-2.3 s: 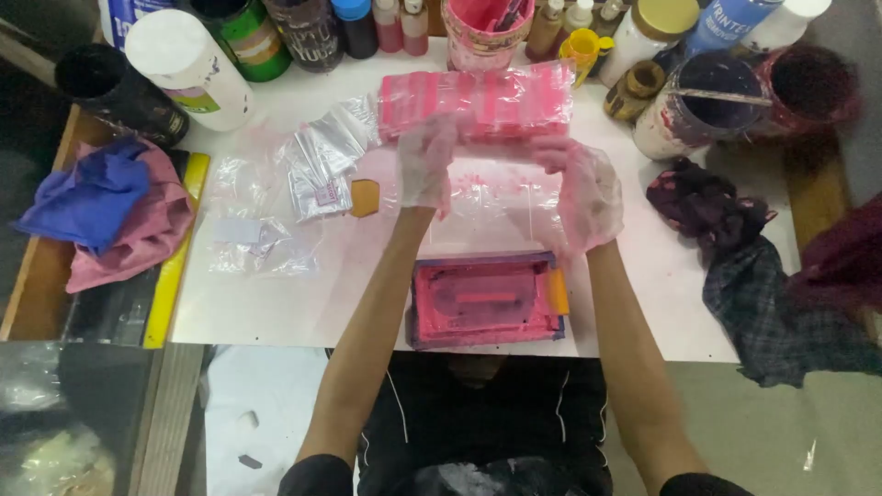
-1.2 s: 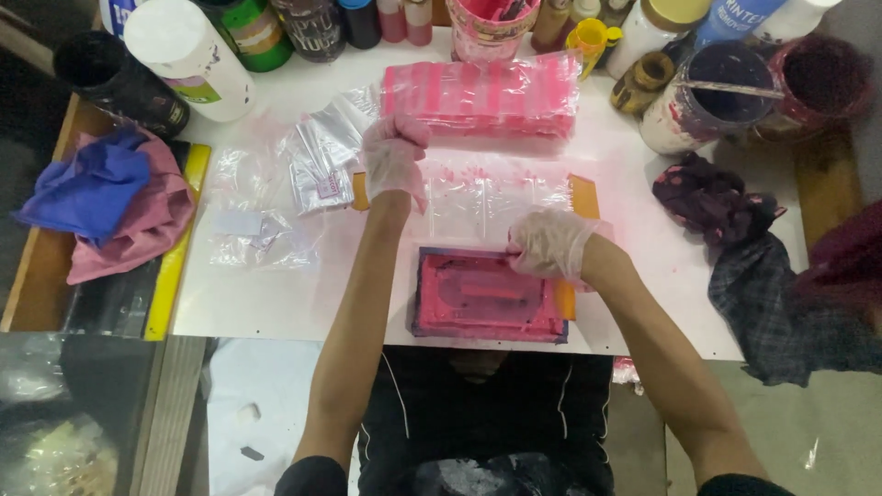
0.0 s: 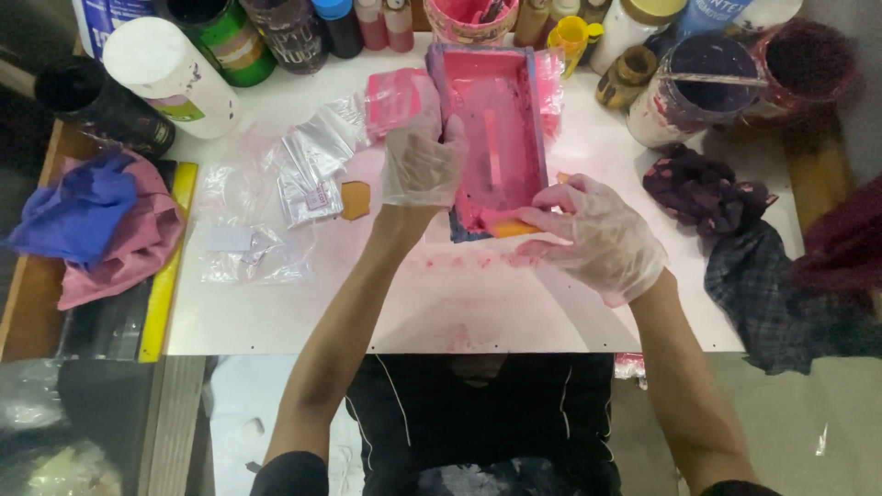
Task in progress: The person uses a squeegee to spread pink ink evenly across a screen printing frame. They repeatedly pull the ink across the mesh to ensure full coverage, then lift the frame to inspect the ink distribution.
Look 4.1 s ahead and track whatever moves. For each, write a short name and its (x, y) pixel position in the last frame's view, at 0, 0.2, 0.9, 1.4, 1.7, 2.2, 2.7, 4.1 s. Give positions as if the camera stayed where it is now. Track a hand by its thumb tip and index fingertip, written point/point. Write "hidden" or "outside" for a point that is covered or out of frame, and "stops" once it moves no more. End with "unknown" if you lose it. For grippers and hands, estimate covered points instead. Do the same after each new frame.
pink-inked screen printing frame: (492, 138) (503, 130) (592, 110) (553, 202) (553, 204) stops
small orange squeegee: (509, 226) (521, 207) (648, 82) (571, 159) (570, 164) (566, 163) (559, 165) (537, 148)
left hand: (458, 113)/(445, 117) (468, 93)/(450, 90) (528, 81)/(526, 107) (522, 182)/(502, 156) (530, 186)/(510, 170) (534, 202)/(511, 196) (538, 209)/(514, 216) (528, 238)/(513, 150)
right hand: (524, 240)/(521, 207) (534, 210)/(537, 197) (657, 104)/(659, 132) (579, 168)/(580, 174) (577, 175)/(578, 182) (572, 169)/(571, 175) (569, 171)/(568, 175) (553, 147)/(552, 141)

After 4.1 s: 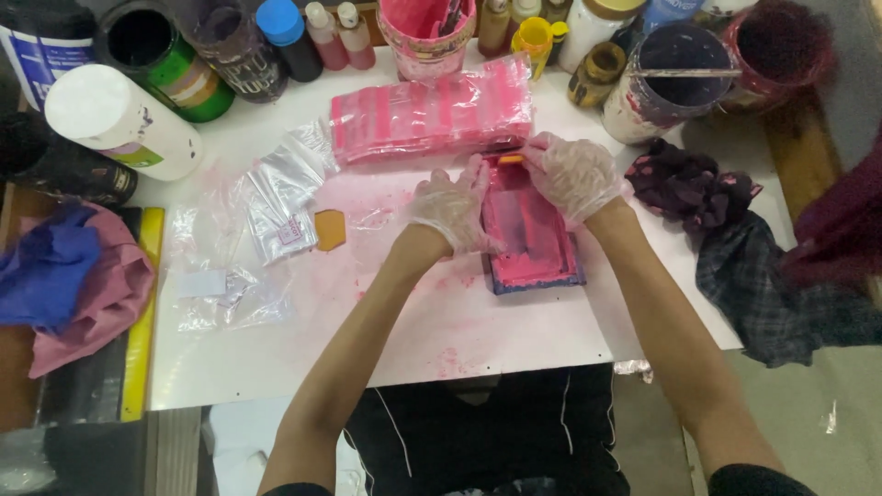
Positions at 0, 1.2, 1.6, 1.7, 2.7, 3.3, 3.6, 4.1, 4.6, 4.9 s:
small orange squeegee: (511, 163) (521, 161) (518, 208) (525, 236) (519, 211) (526, 267) (521, 200) (518, 210) (528, 237) (515, 193)
left hand: (509, 259)/(486, 167) (503, 255)/(484, 166) (493, 249)/(489, 166) (500, 254)/(487, 167) (500, 252)/(485, 165) (504, 254)/(485, 168) (496, 248)/(486, 164) (504, 255)/(485, 165) stops
right hand: (528, 160)/(527, 153) (529, 167)/(533, 162) (528, 214)/(528, 206) (541, 245)/(536, 234) (526, 234)/(528, 225) (544, 273)/(542, 262) (524, 208)/(521, 194) (526, 208)/(521, 207) (528, 243)/(533, 233) (511, 197)/(515, 190)

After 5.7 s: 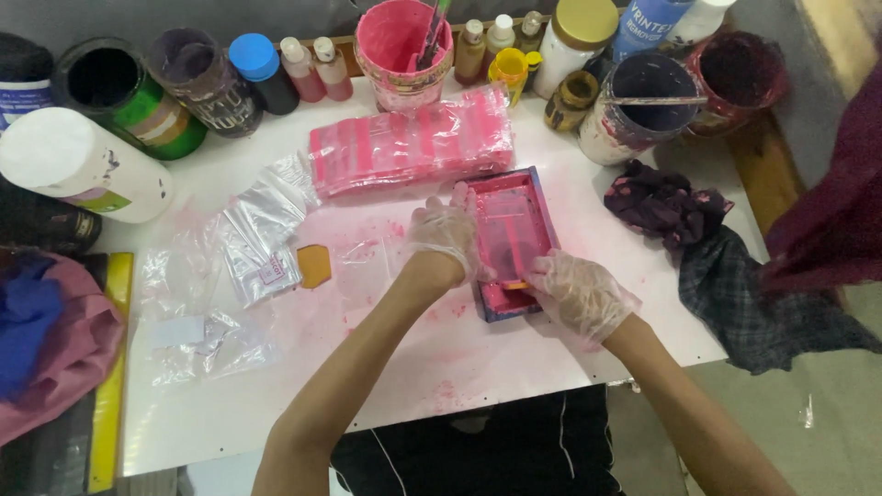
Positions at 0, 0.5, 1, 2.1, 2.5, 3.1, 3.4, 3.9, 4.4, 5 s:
small orange squeegee: (514, 287) (494, 194) (513, 259) (492, 205) (510, 265) (500, 200) (503, 225) (511, 245) (490, 206) (511, 271)
left hand: (498, 288)/(473, 195) (491, 281)/(473, 191) (497, 283)/(475, 193) (487, 275)/(472, 194) (497, 279)/(472, 191) (491, 276)/(470, 193) (488, 271)/(476, 190) (509, 268)/(476, 185) (487, 261)/(484, 195) (497, 279)/(474, 189)
right hand: (525, 296)/(520, 283) (497, 196)/(503, 196) (522, 260)/(524, 256) (503, 207)/(500, 203) (522, 270)/(521, 261) (499, 205)/(497, 198) (505, 233)/(503, 226) (515, 259)/(518, 249) (493, 207)/(495, 199) (517, 278)/(517, 264)

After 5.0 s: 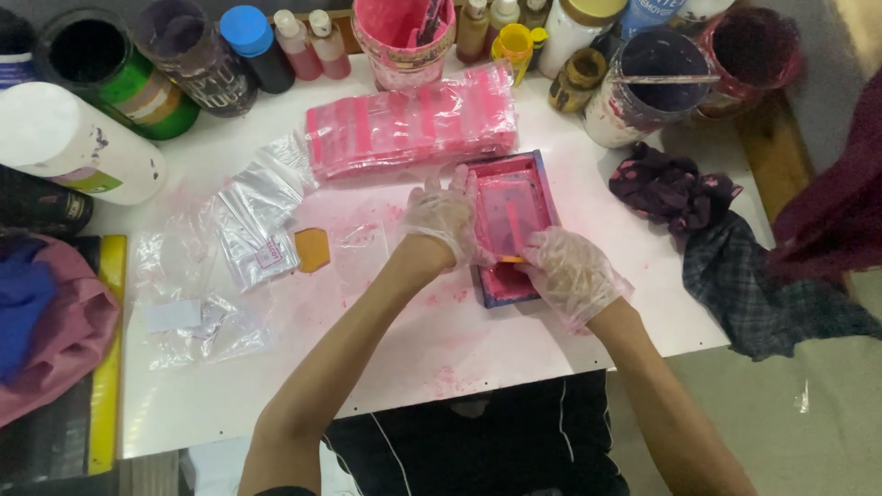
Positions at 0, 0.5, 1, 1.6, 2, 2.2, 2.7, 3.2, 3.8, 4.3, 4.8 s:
pink-inked screen printing frame: (513, 229) (515, 229) (518, 229) (514, 231) (518, 236) (519, 236) (517, 233) (517, 233) (520, 232) (584, 216) (524, 231)
small orange squeegee: (511, 259) (502, 203) (496, 193) (517, 257) (506, 181) (509, 178) (521, 174) (521, 174) (521, 174) (584, 159) (526, 170)
left hand: (498, 267)/(475, 175) (504, 266)/(474, 174) (490, 261)/(480, 177) (499, 274)/(474, 177) (501, 281)/(472, 184) (501, 283)/(472, 185) (507, 250)/(465, 156) (453, 190)/(450, 192) (463, 204)/(454, 206) (457, 196)/(452, 188) (439, 178)/(439, 172)
right hand: (517, 266)/(518, 252) (508, 217)/(513, 207) (498, 197)/(499, 192) (519, 268)/(522, 255) (513, 181)/(519, 174) (515, 170)/(518, 165) (554, 148)/(548, 138) (554, 170)/(555, 156) (541, 194)/(540, 195) (575, 193)/(572, 194) (533, 194)/(531, 196)

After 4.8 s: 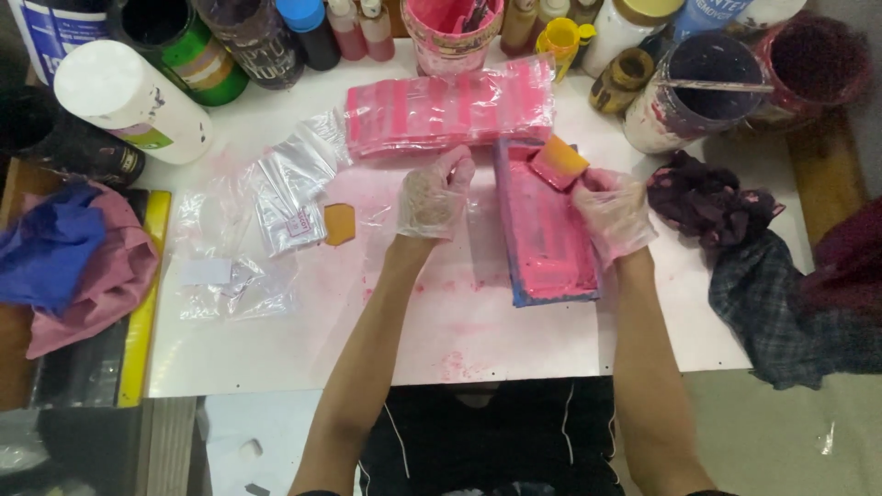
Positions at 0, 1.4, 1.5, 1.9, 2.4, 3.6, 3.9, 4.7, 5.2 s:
pink-inked screen printing frame: (549, 222) (495, 229) stops
small orange squeegee: (558, 161) (505, 171) (505, 171) (502, 173) (502, 173) (502, 173) (502, 173) (502, 168) (487, 159)
left hand: (469, 161)/(470, 155) (459, 168)/(450, 166) (459, 169)/(450, 164) (459, 166)/(447, 159) (447, 178)/(444, 179) (448, 214)/(445, 157) (452, 224)/(442, 158) (467, 242)/(450, 156) (468, 243)/(448, 154)
right hand: (562, 187)/(560, 188) (525, 191)/(524, 195) (523, 191)/(523, 195) (530, 182)/(529, 179) (569, 162)/(564, 190) (517, 200)/(524, 191) (518, 201)/(525, 201) (516, 172)/(520, 162) (503, 164)/(505, 159)

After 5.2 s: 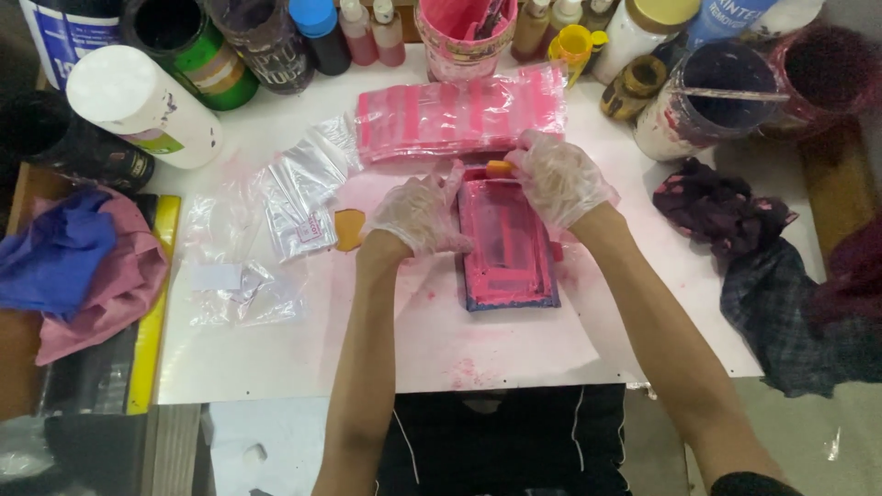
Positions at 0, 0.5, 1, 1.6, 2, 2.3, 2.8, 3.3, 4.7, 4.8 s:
small orange squeegee: (500, 168) (494, 175) (481, 183) (507, 268) (493, 183) (499, 230) (502, 213) (501, 246) (501, 220) (497, 192)
left hand: (482, 252)/(461, 163) (484, 282)/(466, 186) (471, 281)/(464, 187) (475, 280)/(469, 187) (475, 285)/(468, 187) (478, 282)/(468, 189) (477, 280)/(468, 185) (477, 281)/(467, 185) (466, 272)/(471, 182) (467, 272)/(470, 184)
right hand: (516, 173)/(517, 168) (510, 169)/(513, 165) (495, 182)/(500, 185) (526, 277)/(519, 259) (502, 204)/(499, 192) (510, 245)/(514, 226) (491, 222)/(503, 199) (507, 257)/(509, 243) (515, 224)/(509, 218) (501, 189)/(514, 185)

